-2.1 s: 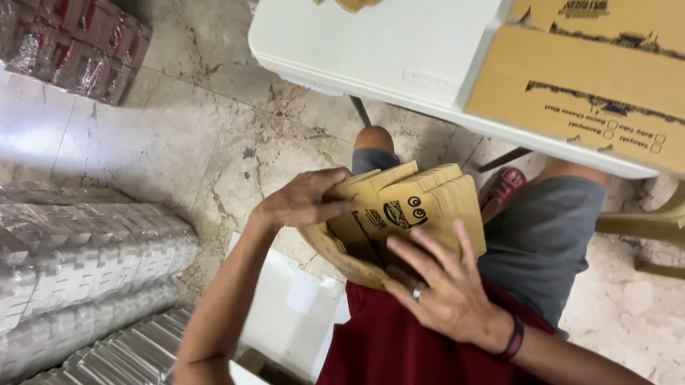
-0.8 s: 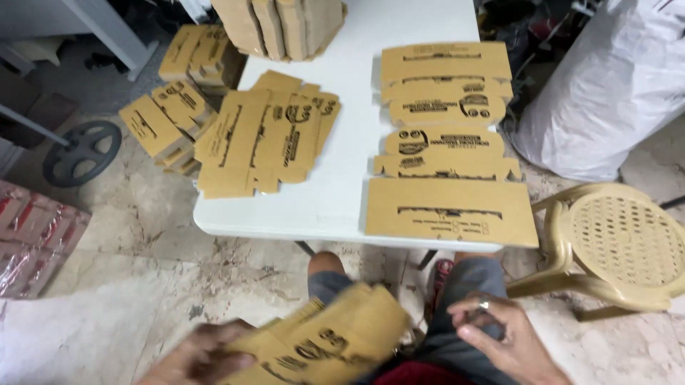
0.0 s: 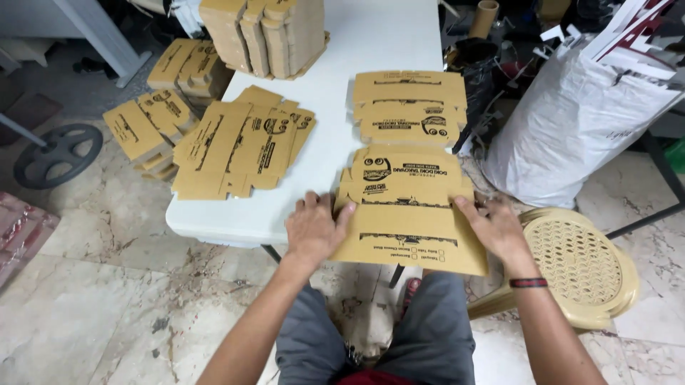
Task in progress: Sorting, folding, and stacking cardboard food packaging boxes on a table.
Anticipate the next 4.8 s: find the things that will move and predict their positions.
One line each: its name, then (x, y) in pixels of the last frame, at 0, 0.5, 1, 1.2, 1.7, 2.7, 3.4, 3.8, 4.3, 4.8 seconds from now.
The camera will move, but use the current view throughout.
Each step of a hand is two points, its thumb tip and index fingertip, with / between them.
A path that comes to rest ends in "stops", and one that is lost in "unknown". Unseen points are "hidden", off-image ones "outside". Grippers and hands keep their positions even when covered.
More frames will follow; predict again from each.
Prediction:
bundle of flat brown printed box blanks: (407, 212) (426, 250) (413, 193) (399, 185) (398, 187) (401, 212) (404, 211) (407, 208) (407, 206) (400, 210)
short stack of flat brown box blanks: (410, 107) (410, 107) (410, 107) (410, 107) (410, 107) (408, 120) (411, 116) (408, 120) (409, 120) (411, 139)
left hand: (354, 203)/(330, 205) (363, 260)/(340, 240) (341, 233)/(337, 202) (338, 210)/(315, 166) (346, 208)/(309, 167) (343, 208)/(312, 177) (342, 209)/(312, 177) (340, 212)/(313, 177) (342, 207)/(313, 175) (350, 208)/(311, 181)
right hand: (458, 200)/(475, 203) (465, 242)/(484, 248) (467, 220)/(483, 191) (449, 206)/(464, 176) (452, 211)/(453, 187) (431, 75)/(435, 76) (396, 63)/(406, 61) (389, 78)/(390, 73) (389, 77)/(390, 72) (500, 162)/(496, 123)

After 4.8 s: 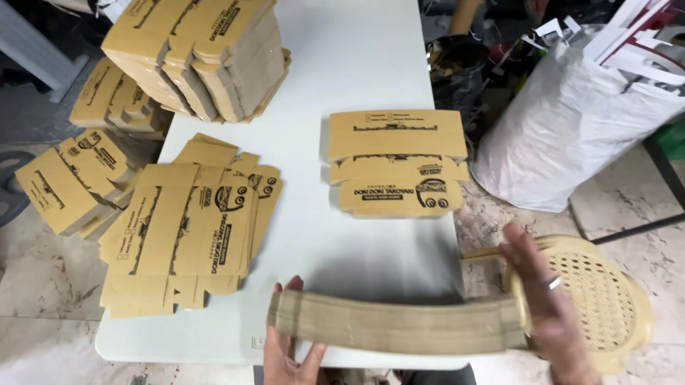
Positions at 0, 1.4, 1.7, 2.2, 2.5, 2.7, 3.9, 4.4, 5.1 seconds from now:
bundle of flat brown printed box blanks: (396, 323) (415, 144) (409, 149) (400, 160) (413, 162) (414, 164) (406, 163) stops
loose pile of flat brown box blanks: (190, 230) (190, 230) (190, 230) (190, 230) (190, 230) (190, 230) (205, 221) (217, 216) (234, 252)
left hand: (331, 340)/(278, 286) (355, 177)/(345, 156) (356, 180)/(344, 163) (356, 135)/(307, 101) (429, 89)/(392, 110) (432, 91)/(398, 110) (141, 231)/(111, 217) (148, 226)/(143, 211) (193, 220)/(147, 185)
right hand: (538, 315)/(521, 231) (493, 145)/(508, 167) (479, 156)/(496, 171) (497, 190)/(496, 187) (402, 235)/(412, 239) (400, 226)/(419, 244) (232, 230)/(276, 220) (225, 225)/(266, 204) (255, 289)/(257, 260)

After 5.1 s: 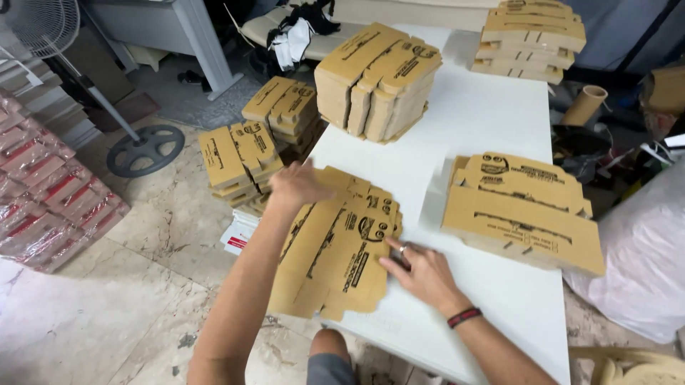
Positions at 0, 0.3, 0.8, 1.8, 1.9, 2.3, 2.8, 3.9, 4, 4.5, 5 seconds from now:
loose pile of flat brown box blanks: (334, 244) (341, 270) (341, 270) (341, 270) (341, 270) (341, 270) (338, 288) (337, 249) (328, 248) (332, 284) (344, 312)
tall stack of flat brown box blanks: (377, 80) (377, 80) (381, 79) (365, 116) (362, 118) (362, 124) (358, 130) stops
left hand: (341, 197)/(312, 163) (317, 70)/(307, 84) (307, 93)/(320, 107) (289, 132)/(292, 154) (287, 136)/(290, 156) (284, 242)/(242, 214) (294, 303)/(233, 272) (315, 244)/(285, 237) (314, 244)/(287, 236) (309, 288)/(279, 280) (321, 330)/(323, 324)
right hand: (380, 262)/(385, 242) (414, 184)/(418, 171) (423, 105)/(420, 112) (417, 154)/(419, 158) (414, 157)/(416, 161) (424, 164)/(427, 166) (414, 187)/(417, 200) (385, 264)/(402, 266) (390, 266)/(405, 272) (422, 286)/(424, 286) outside

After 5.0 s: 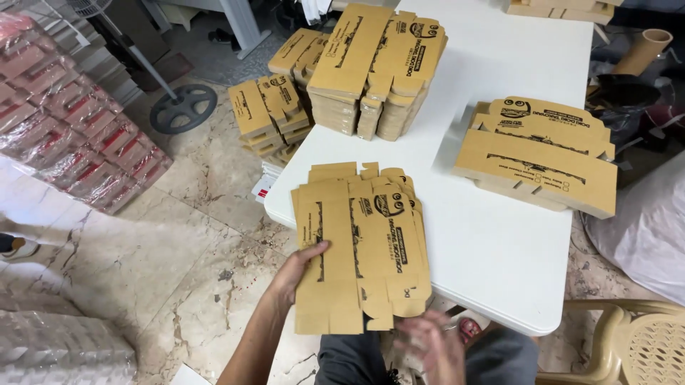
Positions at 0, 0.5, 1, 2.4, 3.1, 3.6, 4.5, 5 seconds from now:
loose pile of flat brown box blanks: (359, 248) (409, 275) (429, 292) (505, 205) (511, 218) (419, 250) (407, 226) (405, 231)
thin handful of flat brown box blanks: hidden hidden hidden hidden hidden (373, 41) (251, 38) (385, 227)
left hand: (330, 243)/(334, 244) (378, 282)/(377, 281) (315, 256)/(340, 256) (425, 228)/(410, 177) (424, 81)/(402, 53) (423, 69)/(395, 45) (263, 6)/(242, 23) (433, 265)/(430, 276)
right hand: (436, 322)/(426, 308) (495, 333)/(465, 305) (470, 331)/(473, 308) (564, 240)/(612, 188) (513, 180)/(562, 161) (457, 247)/(474, 262) (442, 208)/(443, 223) (456, 204)/(444, 216)

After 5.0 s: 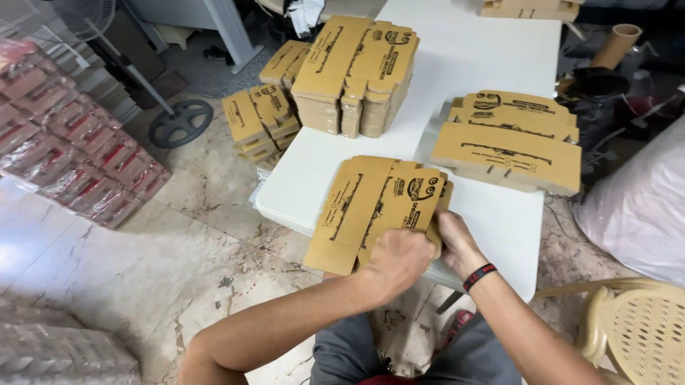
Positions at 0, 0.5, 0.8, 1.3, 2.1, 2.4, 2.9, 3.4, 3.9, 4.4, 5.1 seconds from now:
loose pile of flat brown box blanks: (385, 214) (389, 217) (382, 166) (377, 175) (379, 232) (350, 303) (380, 342) (358, 338) (358, 350) (370, 358) (363, 358)
left hand: (418, 251)/(416, 261) (391, 213)/(366, 184) (333, 194)/(310, 150) (342, 202)/(325, 168) (285, 272)/(322, 233) (328, 311)/(327, 333) (325, 323)/(327, 291) (295, 292)/(278, 267) (326, 277)/(337, 297) (306, 283)/(317, 314) (286, 295)/(305, 330)
right hand: (432, 189)/(426, 203) (400, 200)/(404, 200) (375, 162)/(401, 154) (404, 169)/(411, 114) (399, 219)/(452, 223) (391, 296)/(420, 315) (382, 286)/(377, 267) (341, 312)/(366, 301) (339, 325)/(358, 312) (428, 314)/(401, 312) (400, 368)/(386, 351)

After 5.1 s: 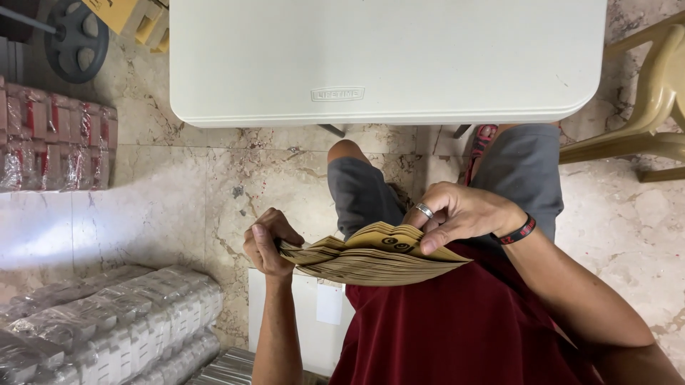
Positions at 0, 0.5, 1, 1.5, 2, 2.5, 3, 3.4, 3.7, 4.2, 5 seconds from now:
right hand: (418, 257)/(395, 242) (419, 212)/(402, 202) (417, 259)/(395, 231) (416, 245)/(391, 220) (417, 269)/(387, 233) (411, 245)/(383, 231) (413, 270)/(385, 238) (416, 267)/(388, 239) (408, 239)/(380, 223) (409, 279)/(382, 238) (401, 238)/(375, 229)

